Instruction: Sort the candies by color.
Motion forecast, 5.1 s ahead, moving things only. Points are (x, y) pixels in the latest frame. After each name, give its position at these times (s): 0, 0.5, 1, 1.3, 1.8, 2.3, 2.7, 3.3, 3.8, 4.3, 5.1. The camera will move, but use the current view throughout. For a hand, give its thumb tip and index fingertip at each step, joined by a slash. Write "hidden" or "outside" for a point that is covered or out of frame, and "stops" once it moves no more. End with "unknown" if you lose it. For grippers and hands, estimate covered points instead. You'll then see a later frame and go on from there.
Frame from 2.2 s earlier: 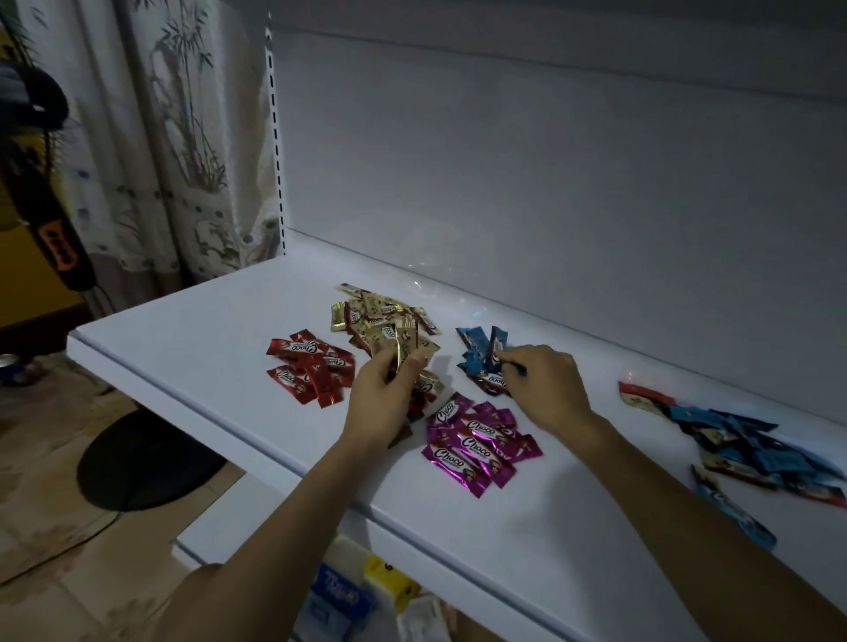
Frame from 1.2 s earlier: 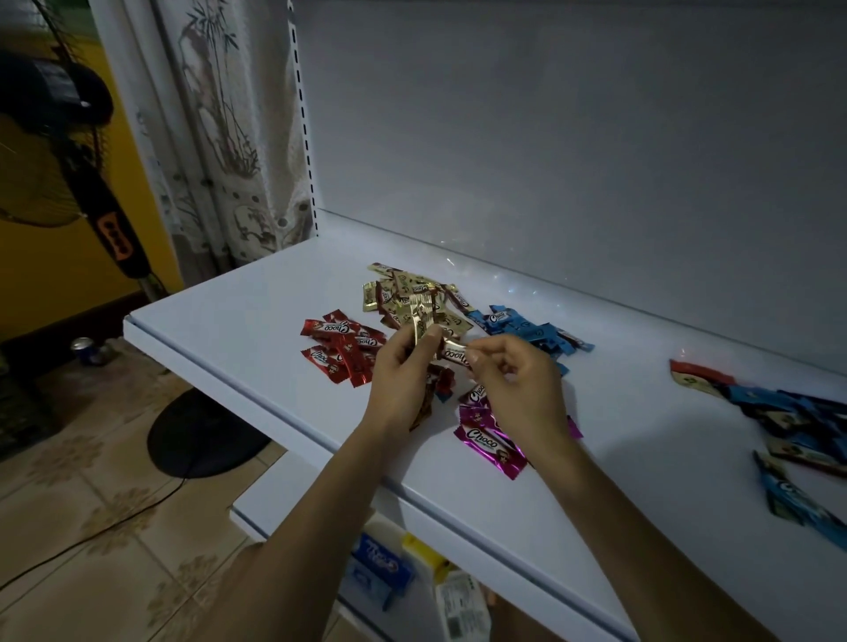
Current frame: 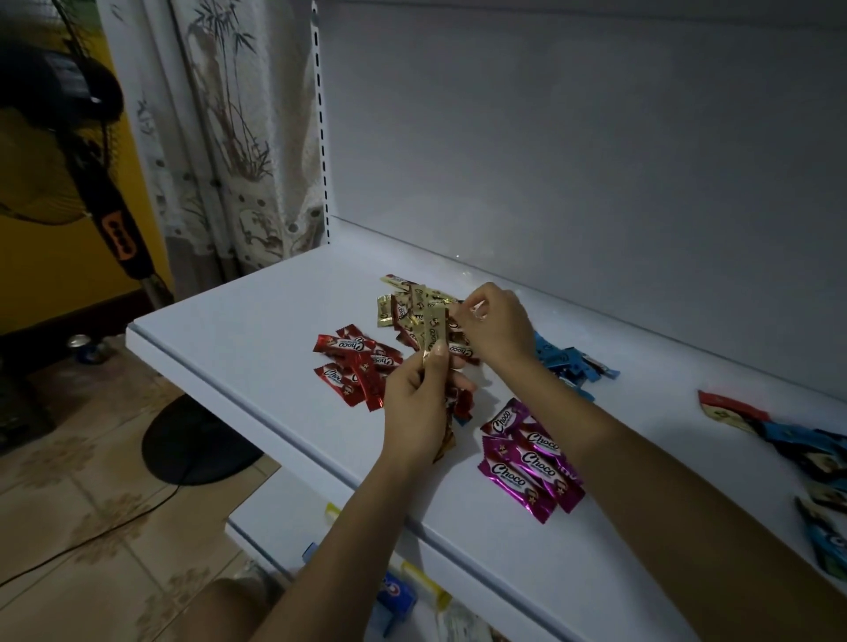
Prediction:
gold candy: (435, 330) (542, 372) (487, 387) (473, 391) (477, 384) (521, 376) (528, 380) hidden hidden (390, 340) (394, 336)
red candy: (459, 398) (450, 392) (431, 390) (430, 384) (436, 376) (478, 363) (482, 364) (416, 359) (373, 353) (345, 344) hidden
blue candy: hidden hidden hidden hidden (433, 395) (476, 390) (489, 398) (317, 366) (319, 366) (319, 366) (313, 360)
gold candy: hidden hidden hidden hidden hidden (439, 448) (443, 457) (335, 437) (339, 431) (341, 434) (335, 424)
left hand: (435, 344)/(468, 366) (436, 354)/(459, 362) (430, 343)/(444, 349) (427, 344)/(438, 345) (411, 336)/(443, 350) (458, 348)/(466, 364) (487, 377)/(479, 365) (316, 344)/(295, 339) (305, 347)/(286, 343) (306, 348)/(287, 343) (295, 355)/(266, 350)
right hand: (454, 301)/(466, 310) (525, 363)/(523, 353) (441, 390)/(463, 393) (438, 389)/(465, 407) (438, 378)/(441, 375) (487, 361)/(485, 373) (494, 368)/(490, 375) (427, 362)/(441, 372) (375, 345)/(395, 350) (353, 349)/(383, 351) (366, 336)/(381, 339)

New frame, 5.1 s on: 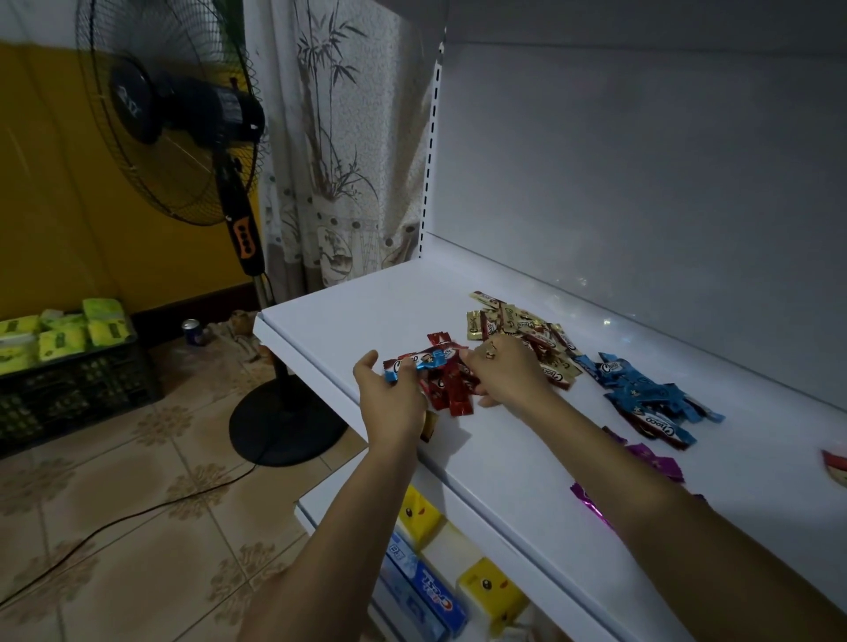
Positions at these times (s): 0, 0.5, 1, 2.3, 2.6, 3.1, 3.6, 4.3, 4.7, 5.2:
gold candy: (488, 349) (487, 340) (589, 367) (558, 339) hidden hidden hidden hidden hidden hidden
blue candy: (414, 363) (415, 363) (536, 384) (552, 388) (555, 389) (581, 402) (673, 404) hidden hidden hidden
gold candy: (429, 425) (430, 427) (523, 481) (546, 478) (546, 478) (543, 487) (545, 471) (576, 409) (553, 340) hidden
left hand: (401, 356)/(373, 349) (400, 354)/(392, 346) (542, 377)/(536, 366) (542, 375)/(551, 382) (548, 376)/(552, 389) (569, 394)/(589, 404) (533, 381)/(583, 408) (559, 384)/(565, 372) (575, 396)/(565, 376) (694, 543)/(643, 407)
right hand: (463, 347)/(474, 351) (460, 334)/(471, 343) (556, 362)/(558, 379) (562, 324)/(553, 326) (597, 363)/(593, 362) (597, 386)/(582, 371) (685, 393)/(693, 398) (568, 405)/(564, 398) (559, 335)/(560, 338) (605, 359)/(594, 368)

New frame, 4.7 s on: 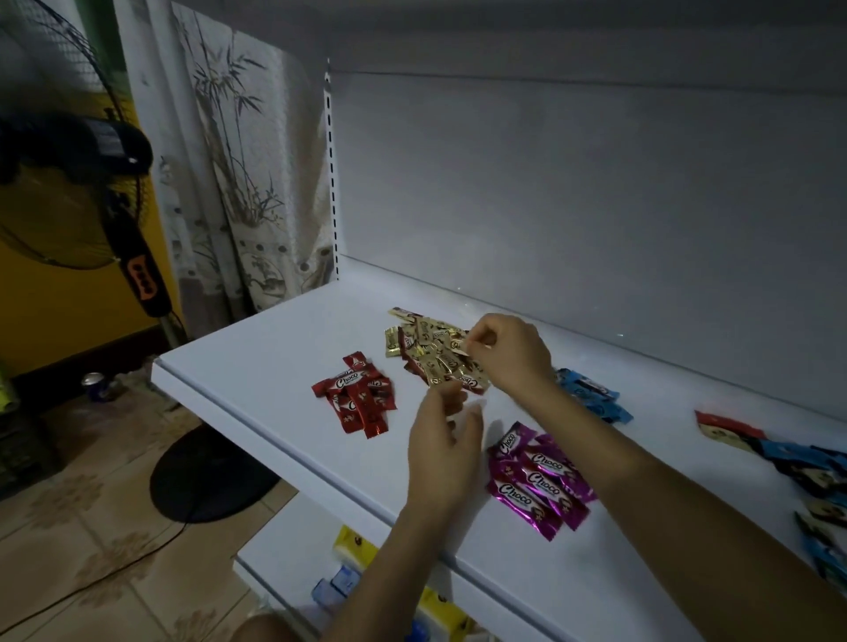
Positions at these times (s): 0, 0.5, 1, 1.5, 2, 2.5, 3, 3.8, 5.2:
pile of purple candies: (537, 481) (537, 481) (566, 488) (562, 485) (567, 486) (533, 480) stops
pile of mixed, mostly blue candies: (798, 466) (798, 466) (798, 466) (798, 466) (798, 466) (798, 466) (798, 466) (835, 491) (843, 488)
left hand: (479, 398)/(471, 380) (588, 517)/(541, 398) (589, 531)/(558, 438) (582, 517)/(559, 434) (592, 527)/(560, 444) (832, 610)/(805, 521) outside outside (748, 407)/(742, 405)
right hand: (466, 341)/(466, 344) (509, 358)/(501, 368) (590, 437)/(578, 429) (594, 450)/(577, 431) (597, 454)/(571, 447) (845, 573)/(830, 526) outside outside (793, 449)/(777, 442)

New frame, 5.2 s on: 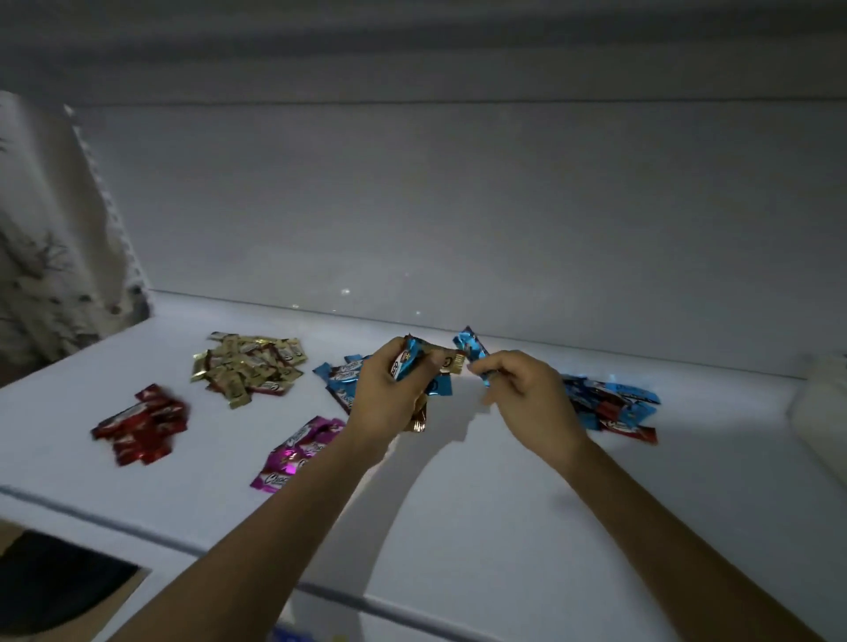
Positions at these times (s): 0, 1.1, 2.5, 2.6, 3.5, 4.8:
handful of blue and gold candies: (417, 375) (172, 424) (246, 422) (239, 419) (173, 423) (175, 419)
blue candy: (472, 348) (235, 363) (321, 390) hidden hidden hidden
gold candy: (447, 360) (212, 389) (273, 391) (263, 388) (257, 349) hidden
gold candy: (417, 416) (177, 463) (243, 461) (240, 460) (185, 453) (213, 427)
blue candy: (439, 385) (195, 423) (266, 421) (263, 421) (197, 418) hidden
left hand: (440, 352)/(438, 351) (178, 391)/(186, 395) (257, 393)/(269, 401) (254, 395)/(266, 398) (174, 387)/(184, 387) (202, 412)/(196, 395)
right hand: (489, 377)/(468, 373) (256, 385)/(228, 376) (324, 366)/(326, 369) (276, 388)/(276, 385) (247, 344)/(261, 344) (205, 395)/(211, 396)

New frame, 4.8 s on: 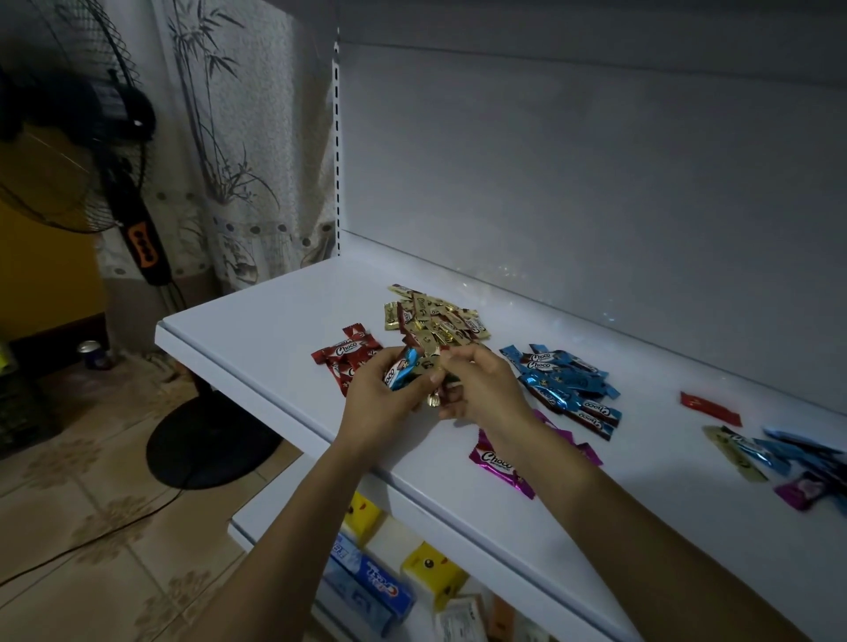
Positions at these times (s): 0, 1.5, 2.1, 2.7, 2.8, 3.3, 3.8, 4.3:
handful of blue and gold candies: (412, 371) (407, 370) (416, 371) (415, 368) (414, 364) (478, 385) (465, 393) (437, 386)
gold candy: (441, 388) (472, 343) (452, 305) hidden hidden hidden hidden hidden
blue candy: hidden (434, 370) (437, 374) (441, 371) (444, 370) (548, 355) (591, 380) hidden
gold candy: hidden hidden hidden hidden hidden (510, 391) (501, 402) (494, 379)
left hand: (441, 372)/(429, 352) (424, 362)/(411, 352) (424, 369)/(418, 350) (427, 366)/(423, 350) (435, 362)/(432, 352) (499, 386)/(494, 367) (494, 392)/(492, 386) (457, 391)/(459, 354)
right hand: (437, 354)/(436, 355) (487, 350)/(479, 346) (463, 311)/(462, 296) (440, 331)/(436, 327) (444, 368)/(433, 355) (559, 369)/(560, 363) (587, 372)/(611, 379) (495, 370)/(499, 368)

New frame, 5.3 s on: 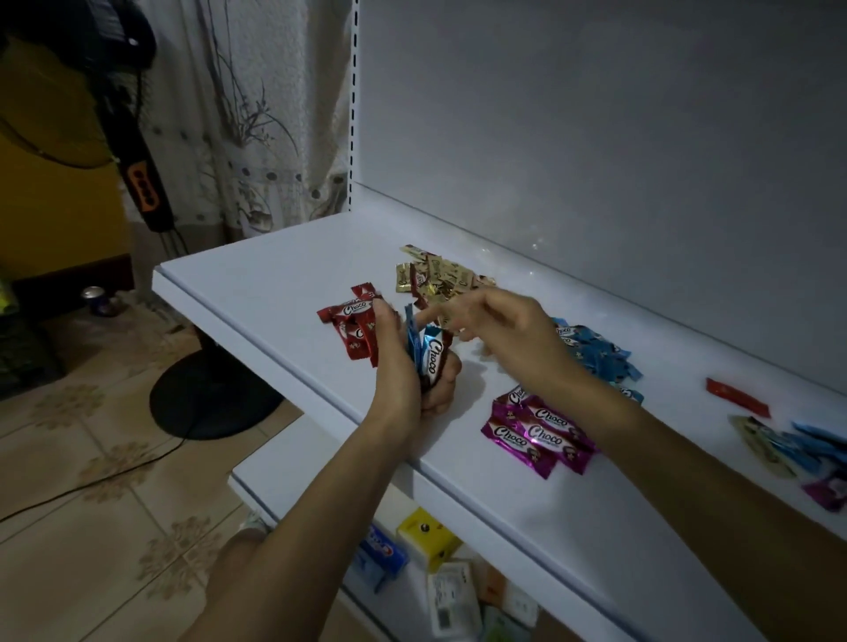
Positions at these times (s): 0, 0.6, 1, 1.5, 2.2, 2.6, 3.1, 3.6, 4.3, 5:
pile of mixed, mostly blue candies: (803, 454) (803, 454) (803, 454) (803, 454) (803, 454) (803, 454) (807, 457) (805, 466) (810, 477) (804, 474)
handful of blue and gold candies: (427, 349) (515, 353) (587, 351) (640, 367) (648, 385) hidden hidden hidden hidden hidden
left hand: (390, 298)/(468, 326) (495, 359)/(507, 366) (562, 369)/(558, 375) (616, 453)/(607, 421) (636, 462)/(614, 438) outside outside/(809, 414) outside outside outside
right hand: (450, 301)/(440, 315) (531, 349)/(519, 362) (574, 347)/(571, 361) (616, 371)/(635, 361) (657, 393)/(673, 389) outside outside outside outside outside

